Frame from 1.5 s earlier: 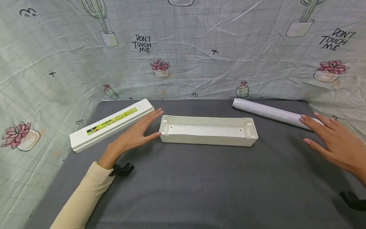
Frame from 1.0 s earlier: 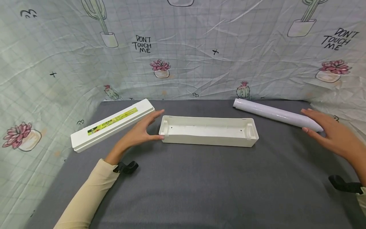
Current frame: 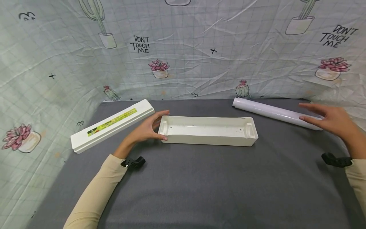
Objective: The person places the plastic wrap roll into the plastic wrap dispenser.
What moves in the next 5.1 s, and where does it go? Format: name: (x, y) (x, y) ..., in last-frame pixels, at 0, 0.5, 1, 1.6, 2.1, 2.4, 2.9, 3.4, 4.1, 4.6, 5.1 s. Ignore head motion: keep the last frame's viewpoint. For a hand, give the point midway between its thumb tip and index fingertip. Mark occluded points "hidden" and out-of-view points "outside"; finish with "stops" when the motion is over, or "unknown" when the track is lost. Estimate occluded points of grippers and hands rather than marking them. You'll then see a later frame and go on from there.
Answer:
plastic wrap roll: (277, 113) (277, 113) (277, 113) (277, 113) (276, 112) (276, 112) (277, 108) (272, 117) (265, 120) (260, 121) (256, 122)
right hand: (301, 111) (299, 112) (300, 112) (296, 114) (294, 114) (294, 114) (298, 113) (297, 119) (292, 122) (287, 122) (283, 123)

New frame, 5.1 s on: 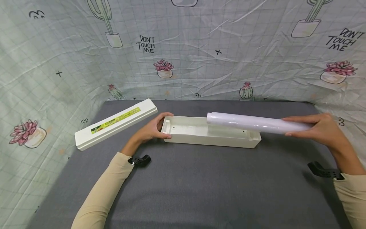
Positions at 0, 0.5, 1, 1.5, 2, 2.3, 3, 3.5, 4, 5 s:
plastic wrap roll: (260, 123) (252, 123) (239, 124) (231, 124) (222, 124) (215, 124) (208, 126) (208, 126) (208, 123) (210, 127)
right hand: (287, 125) (279, 124) (266, 125) (258, 124) (247, 124) (239, 124) (230, 127) (231, 127) (232, 121) (234, 127)

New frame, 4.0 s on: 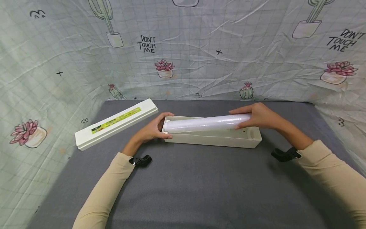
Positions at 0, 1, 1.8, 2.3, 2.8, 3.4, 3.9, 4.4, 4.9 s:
right hand: (233, 121) (235, 127) (235, 127) (233, 130) (233, 130) (240, 126) (251, 120) (257, 119) (255, 122)

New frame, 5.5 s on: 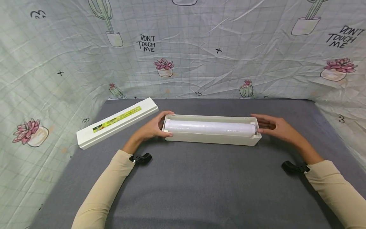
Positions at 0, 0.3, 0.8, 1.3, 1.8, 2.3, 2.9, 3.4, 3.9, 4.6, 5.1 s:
left hand: (172, 125) (172, 125) (171, 125) (166, 124) (151, 121) (134, 119) (123, 117) (114, 120) (103, 127) (99, 131) (99, 130)

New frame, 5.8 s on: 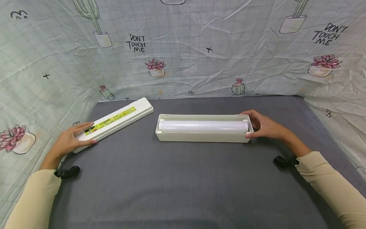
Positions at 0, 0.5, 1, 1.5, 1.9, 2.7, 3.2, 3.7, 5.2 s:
white dispenser lid with yellow-green label: (112, 123) (112, 122) (114, 123) (117, 120) (122, 118) (137, 115) (142, 114) (145, 115) (162, 116)
left hand: (92, 132) (92, 132) (93, 131) (96, 129) (101, 127) (115, 124) (119, 122) (122, 123) (137, 124)

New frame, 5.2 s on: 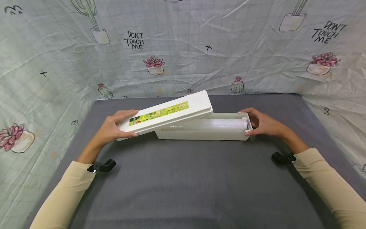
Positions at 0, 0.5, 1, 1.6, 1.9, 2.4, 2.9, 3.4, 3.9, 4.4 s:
white dispenser lid with yellow-green label: (161, 114) (167, 115) (173, 116) (178, 116) (180, 116) (186, 115) (189, 115) (193, 115) (196, 114) (201, 114)
left hand: (136, 123) (140, 124) (145, 123) (150, 123) (152, 122) (156, 122) (159, 121) (162, 120) (165, 119) (169, 119)

